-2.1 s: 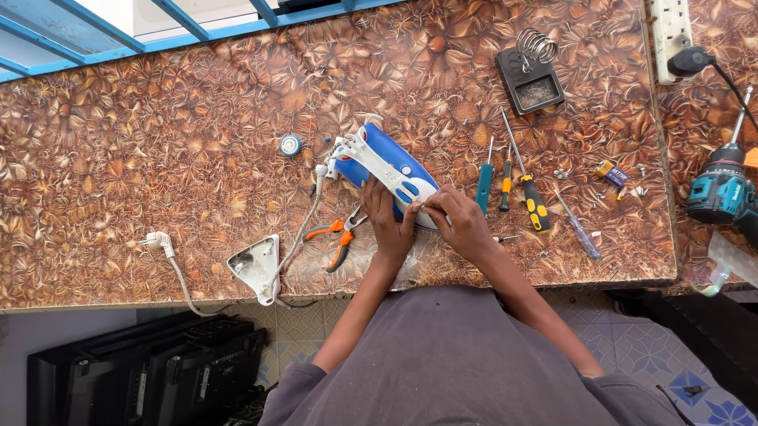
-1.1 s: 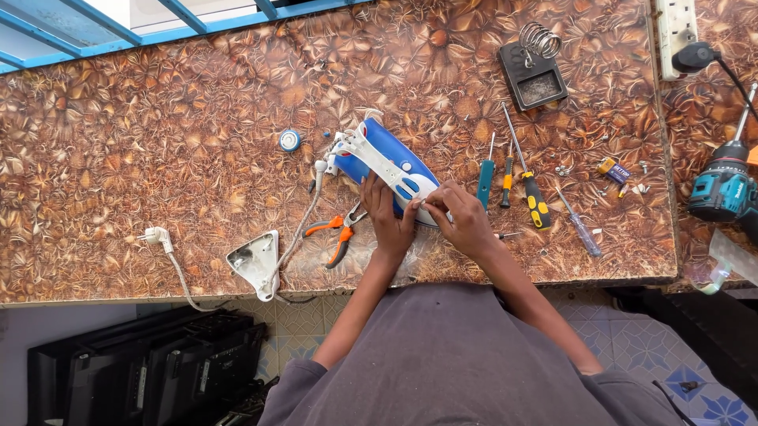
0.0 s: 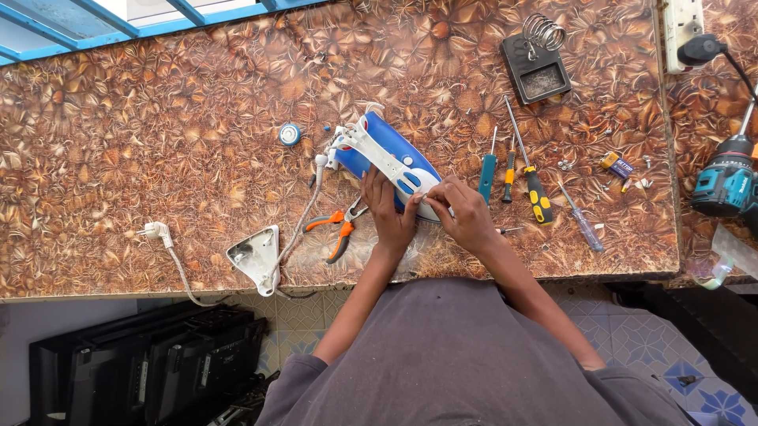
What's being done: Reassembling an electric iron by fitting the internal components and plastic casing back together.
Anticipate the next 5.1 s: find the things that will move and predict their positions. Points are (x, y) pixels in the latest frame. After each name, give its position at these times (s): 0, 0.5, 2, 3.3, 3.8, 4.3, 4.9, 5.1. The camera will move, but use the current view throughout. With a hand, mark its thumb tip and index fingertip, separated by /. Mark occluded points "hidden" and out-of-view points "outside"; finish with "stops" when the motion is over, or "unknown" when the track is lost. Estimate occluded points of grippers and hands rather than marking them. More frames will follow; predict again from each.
blue and white electric iron: (390, 164) (389, 165) (388, 165) (417, 165) (409, 156) (405, 151) (399, 155) (400, 155)
left hand: (422, 198)/(399, 174) (422, 198)/(399, 174) (422, 200)/(398, 175) (428, 199)/(389, 170) (448, 183)/(390, 149) (436, 186)/(398, 150) (429, 184)/(397, 157) (430, 185)/(396, 156)
right hand: (428, 196)/(428, 196) (428, 197)/(428, 197) (427, 200)/(427, 198) (465, 214)/(466, 209) (455, 261)/(456, 254) (439, 243)/(441, 240) (441, 231)/(445, 228) (446, 225)/(448, 222)

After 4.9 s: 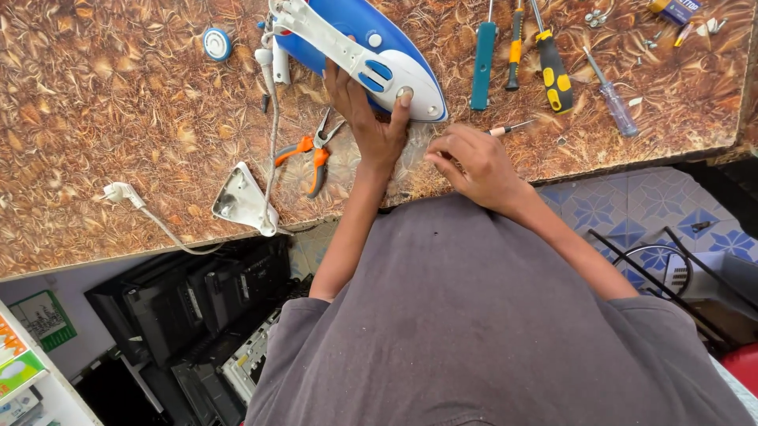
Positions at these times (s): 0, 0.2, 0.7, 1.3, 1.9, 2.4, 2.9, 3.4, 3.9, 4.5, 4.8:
blue and white electric iron: (359, 56) (359, 56) (360, 56) (357, 56) (342, 56) (340, 63) (340, 65) (342, 61) (343, 60) (346, 61) (353, 59)
left hand: (406, 91)/(357, 59) (407, 92)/(355, 58) (381, 104)/(361, 61) (365, 103)/(365, 64) (365, 89)/(359, 62) (363, 90)/(358, 64) (365, 91)/(358, 66) (367, 93)/(359, 68) (356, 99)/(353, 63) (359, 94)/(355, 63) (375, 100)/(366, 68)
right hand: (427, 155)/(433, 149) (433, 145)/(436, 140) (428, 149)/(430, 143) (428, 147)/(430, 144) (420, 127)/(420, 119) (376, 73)/(360, 47) (374, 70)/(355, 50) (389, 71)/(365, 50) (381, 67)/(362, 49) (374, 123)/(370, 52) (395, 119)/(405, 64)

